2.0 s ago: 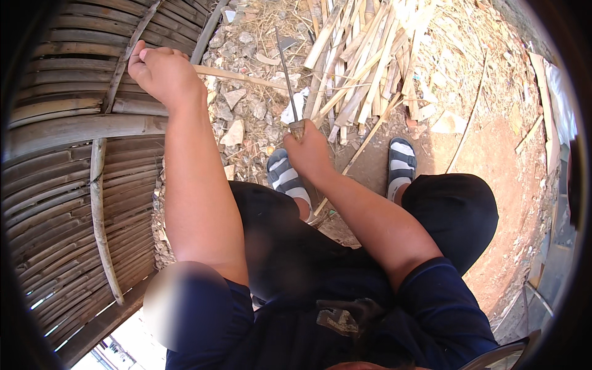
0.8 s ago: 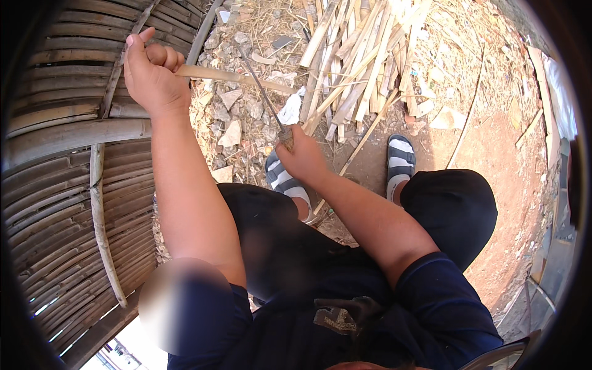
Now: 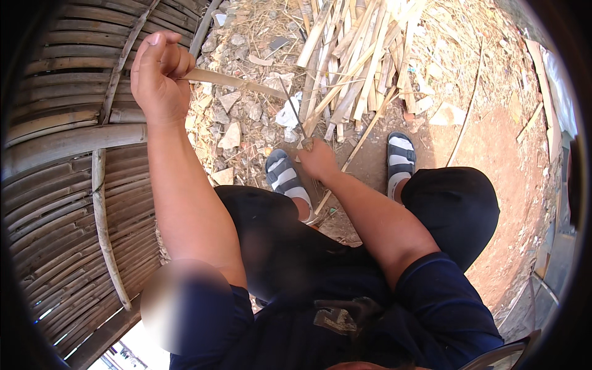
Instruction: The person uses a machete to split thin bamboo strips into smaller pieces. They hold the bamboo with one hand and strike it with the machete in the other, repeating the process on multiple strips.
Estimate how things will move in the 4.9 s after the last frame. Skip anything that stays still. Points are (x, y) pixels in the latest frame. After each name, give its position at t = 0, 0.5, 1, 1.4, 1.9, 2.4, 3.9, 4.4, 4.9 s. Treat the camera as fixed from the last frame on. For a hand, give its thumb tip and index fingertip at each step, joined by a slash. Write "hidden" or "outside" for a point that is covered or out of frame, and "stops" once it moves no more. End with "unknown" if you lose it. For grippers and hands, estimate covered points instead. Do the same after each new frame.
machete with wooden handle: (295, 113) (293, 115) (259, 99) (340, 58) (521, 33) (526, 34) hidden hidden outside
thin bamboo strip: (235, 82) (233, 82) (232, 81) (226, 40) hidden hidden hidden hidden hidden
left hand: (156, 35)/(176, 37) (156, 38)/(174, 39) (155, 37)/(170, 39) (91, 32)/(108, 23) (279, 35)/(281, 48) (312, 97)/(294, 92) outside (299, 81)/(282, 81) (303, 84)/(295, 86)
right hand: (298, 149)/(309, 142) (297, 155)/(307, 148) (276, 149)/(285, 141) (324, 103)/(327, 103) (502, 48)/(497, 53) (513, 49)/(508, 52) (471, 25)/(463, 23) (492, 36)/(487, 37) (459, 30)/(457, 35)

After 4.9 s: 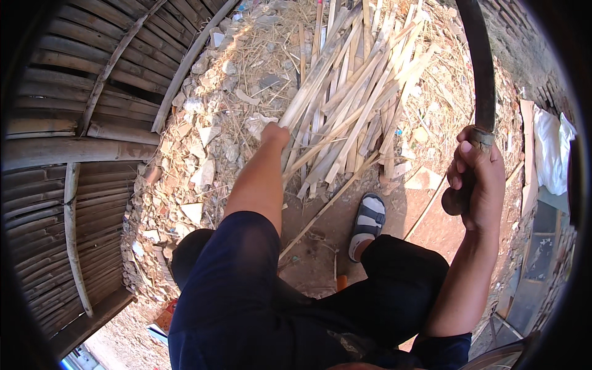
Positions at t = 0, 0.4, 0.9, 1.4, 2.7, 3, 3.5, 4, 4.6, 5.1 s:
machete with wooden handle: (484, 83) (482, 84) (512, 98) (491, 85) hidden hidden hidden hidden hidden hidden
thick bamboo strip: (313, 81) (285, 30) (243, 22) (223, 69) (224, 75) (240, 59) (255, 58) (276, 66) (276, 69) (280, 72)
left hand: (284, 128)/(276, 128) (236, 65)/(218, 50) unknown
right hand: (464, 140)/(460, 138) (458, 144)/(455, 140) (479, 180)/(477, 171) (464, 189)/(461, 170) (499, 188)/(486, 138) outside/(500, 282) outside/(401, 357) outside outside/(420, 345) outside/(401, 332)

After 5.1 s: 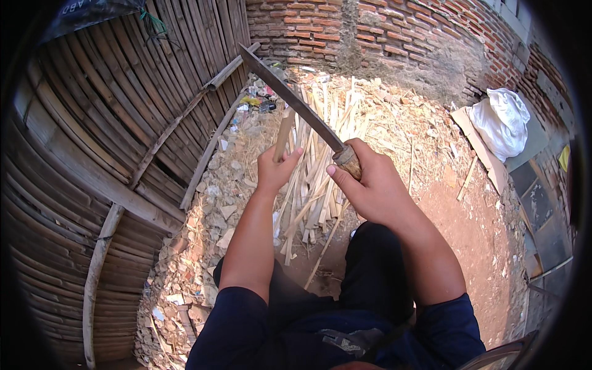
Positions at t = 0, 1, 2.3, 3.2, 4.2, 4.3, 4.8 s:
machete with wooden handle: (305, 111) (302, 112) (311, 112) (334, 103) (314, 87) (298, 78) (299, 114)
thick bamboo strip: (279, 152) (275, 153) (281, 154) (260, 147) (273, 148) (263, 144) (276, 159)
left hand: (299, 151)/(285, 164) (293, 148)/(281, 162) (297, 151)/(287, 160) (276, 146)/(272, 162) (283, 147)/(280, 161) (278, 146)/(275, 161) (287, 156)/(283, 170)
right hand: (333, 170)/(344, 159) (333, 173)/(343, 161) (343, 168)/(353, 161) (324, 140)/(333, 128) (354, 148)/(367, 141) (345, 151)/(359, 141) (335, 165)/(344, 159)

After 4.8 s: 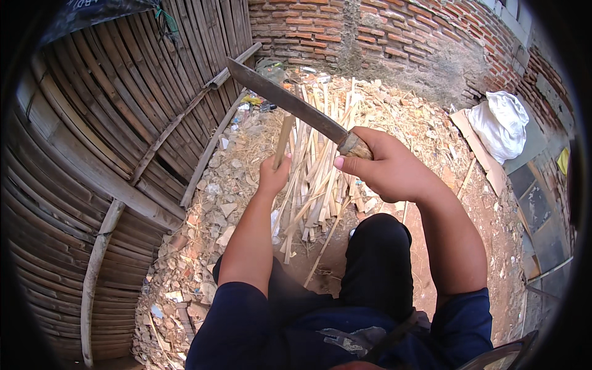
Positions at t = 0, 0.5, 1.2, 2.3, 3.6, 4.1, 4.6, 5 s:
machete with wooden handle: (303, 112) (339, 71) (303, 112) (313, 97) (330, 123) (321, 120) (338, 111) (336, 114)
thick bamboo strip: (278, 157) (269, 152) (269, 153) (268, 146) (263, 149) (270, 149) (279, 141) (279, 147)
left hand: (289, 155)/(285, 168) (280, 151)/(277, 165) (282, 153)/(280, 165) (281, 149)/(277, 163) (275, 148)/(271, 162) (284, 153)/(280, 166) (291, 147)/(287, 159) (291, 157)/(286, 164)
right hand: (338, 162)/(346, 156) (357, 143)/(361, 142) (339, 165)/(353, 160) (345, 153)/(359, 152) (362, 179)/(369, 166) (354, 179)/(364, 172) (374, 176)/(383, 166) (374, 176)/(385, 169)

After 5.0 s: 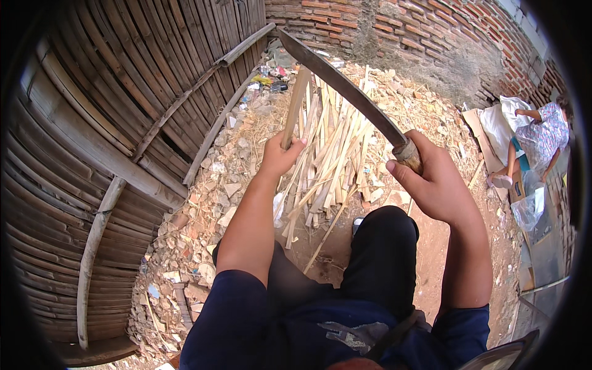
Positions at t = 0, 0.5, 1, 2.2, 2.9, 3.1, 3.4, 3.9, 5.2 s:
machete with wooden handle: (356, 96) (340, 86) (325, 102) (332, 71) (317, 86) (388, 49) (309, 88) (377, 50) (350, 81)
thick bamboo strip: (290, 128) (269, 111) (277, 124) (280, 127) (282, 129) (278, 128) (282, 129) (281, 129) (286, 115)
left hand: (302, 139)/(296, 146) (295, 115)/(279, 129) (299, 132)/(285, 142) (298, 136)/(283, 145) (301, 138)/(285, 147) (298, 138)/(281, 147) (300, 137)/(284, 146) (299, 138)/(283, 147) (301, 127)/(286, 141)
right hand: (391, 165)/(403, 160) (382, 175)/(392, 161) (369, 170)/(378, 160) (365, 150)/(371, 138) (348, 149)/(357, 140) (379, 119)/(383, 116) (337, 149)/(349, 144) (366, 123)/(371, 113) (354, 119)/(363, 111)

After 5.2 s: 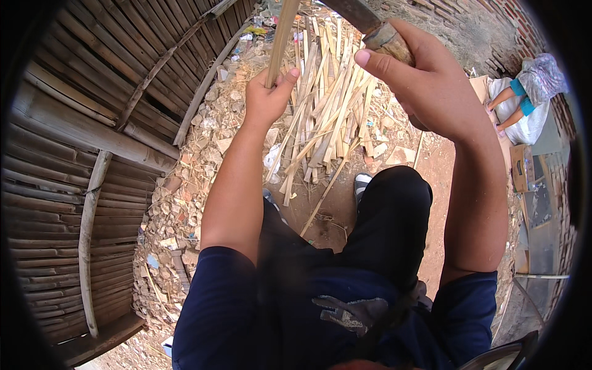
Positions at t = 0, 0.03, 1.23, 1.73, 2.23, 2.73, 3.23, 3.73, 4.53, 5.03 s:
machete with wooden handle: (353, 13) (366, 14) (276, 31) outside (295, 5) outside outside (310, 3) (314, 24) (327, 14)
thick bamboo strip: (276, 60) (271, 60) (264, 81) (271, 59) (271, 74) (268, 72) (267, 70) (267, 67) (259, 69) (269, 66)
left hand: (294, 73)/(276, 90) (293, 69)/(274, 87) (281, 79)/(276, 91) (286, 73)/(278, 85) (294, 85)/(283, 89) (184, 90)/(195, 81) (280, 91)/(264, 79) (269, 85)/(264, 85) stops
right hand: (360, 57)/(370, 50) (367, 48)/(375, 43) (327, 83)/(339, 70) (380, 54)/(394, 45) (351, 67)/(367, 60) (357, 37)/(369, 17) (337, 45)/(351, 33) (332, 47)/(345, 30) (335, 42)/(353, 36) (331, 45)/(340, 15)

